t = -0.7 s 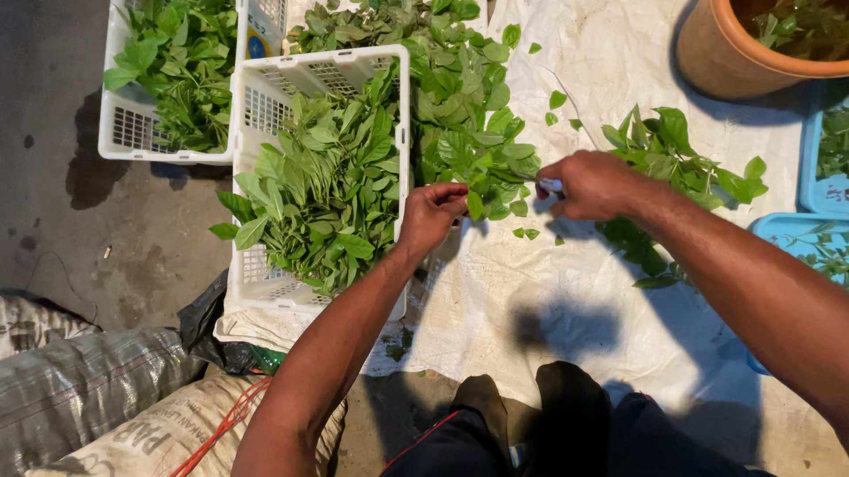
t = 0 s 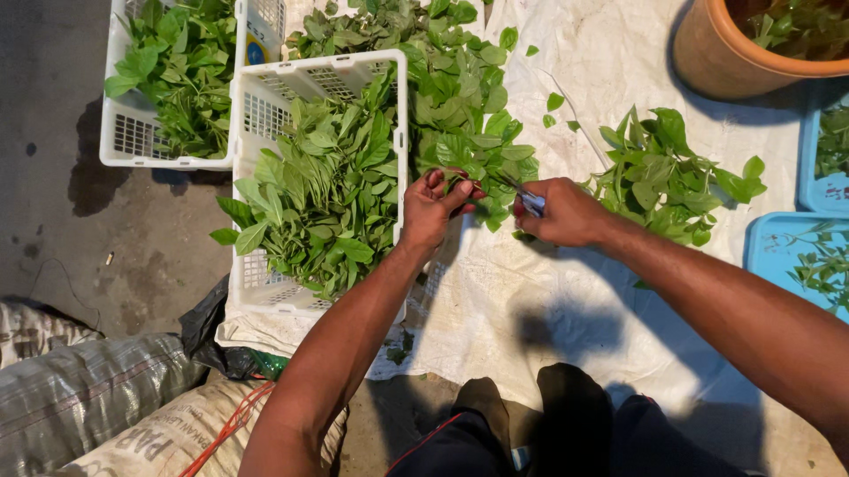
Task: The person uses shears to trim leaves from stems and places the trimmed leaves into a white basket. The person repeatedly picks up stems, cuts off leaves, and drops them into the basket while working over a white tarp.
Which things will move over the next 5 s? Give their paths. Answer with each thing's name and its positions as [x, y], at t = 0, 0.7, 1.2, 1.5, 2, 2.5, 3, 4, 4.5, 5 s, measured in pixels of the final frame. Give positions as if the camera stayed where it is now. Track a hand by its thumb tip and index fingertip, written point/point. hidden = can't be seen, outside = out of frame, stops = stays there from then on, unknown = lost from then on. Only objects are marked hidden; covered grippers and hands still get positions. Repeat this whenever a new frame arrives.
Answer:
blue-handled shears: [528, 200] [506, 195] [559, 179] [810, 100] [752, 154] [689, 179] [649, 207] [631, 227] [611, 226] [609, 164]
thin stem with small leaves: [464, 182] [461, 189] [504, 190] hidden hidden hidden hidden hidden hidden hidden
bunch of leafy stems: [659, 179] [659, 179] [659, 179] [659, 179] [659, 179] [636, 210] [632, 223] [654, 186] stops
sprig with broad leaves: hidden hidden hidden hidden hidden hidden [563, 245] [514, 213] [484, 229] [461, 47]
sprig with oval leaves: hidden hidden hidden hidden hidden hidden hidden [588, 235] [571, 254] [560, 182]
left hand: [467, 184]/[465, 175] [484, 183]/[479, 177] [513, 208]/[508, 189] [525, 232]/[524, 211] [522, 227]/[521, 213] [552, 180]/[550, 162] [551, 221]/[551, 209] [494, 218]/[493, 208] [461, 236]/[459, 228] [439, 78]/[433, 64]
right hand: [521, 223]/[523, 216] [497, 221]/[511, 203] [527, 180]/[528, 185] [775, 73]/[771, 73] [718, 168]/[726, 160] [668, 195]/[663, 175] [613, 231]/[604, 200] [611, 255]/[614, 245] [600, 259]/[596, 242] [590, 192]/[591, 183]

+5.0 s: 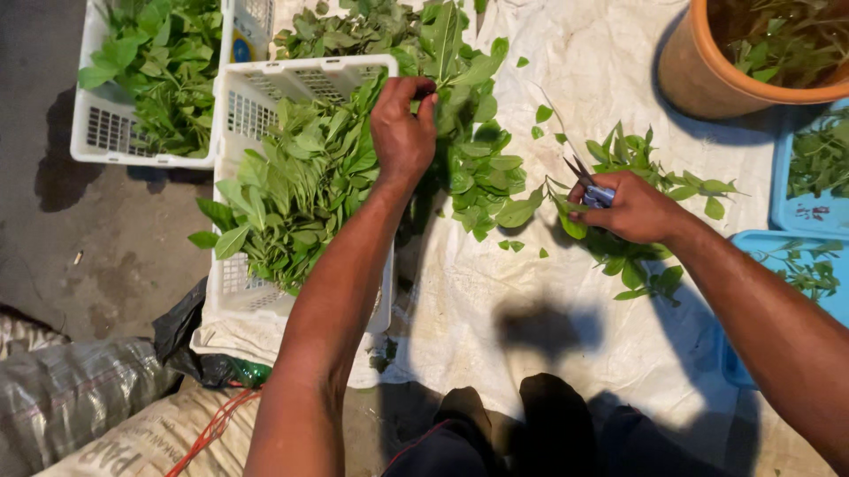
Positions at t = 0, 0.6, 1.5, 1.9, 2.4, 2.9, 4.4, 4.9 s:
blue-handled shears: [594, 192] [566, 197] [520, 259] [511, 269] [496, 265] [510, 231] [510, 272] [484, 262]
sprig with broad leaves: [454, 73] [452, 99] hidden hidden hidden hidden hidden hidden
sprig with oval leaves: [547, 207] [521, 214] [489, 273] [457, 274] [449, 270] [445, 262] [428, 237] [448, 234]
left hand: [431, 100]/[425, 87] [478, 200]/[481, 185] [466, 263]/[466, 244] [454, 250]/[458, 235] [453, 251]/[457, 236] [436, 238]/[439, 228] [434, 248]/[428, 236] [439, 249]/[441, 238]
right hand: [575, 219]/[576, 209] [548, 225]/[552, 219] [503, 287]/[504, 281] [491, 276]/[493, 284] [481, 276]/[492, 292] [493, 239]/[489, 227] [501, 296]/[502, 276] [476, 287]/[473, 263]

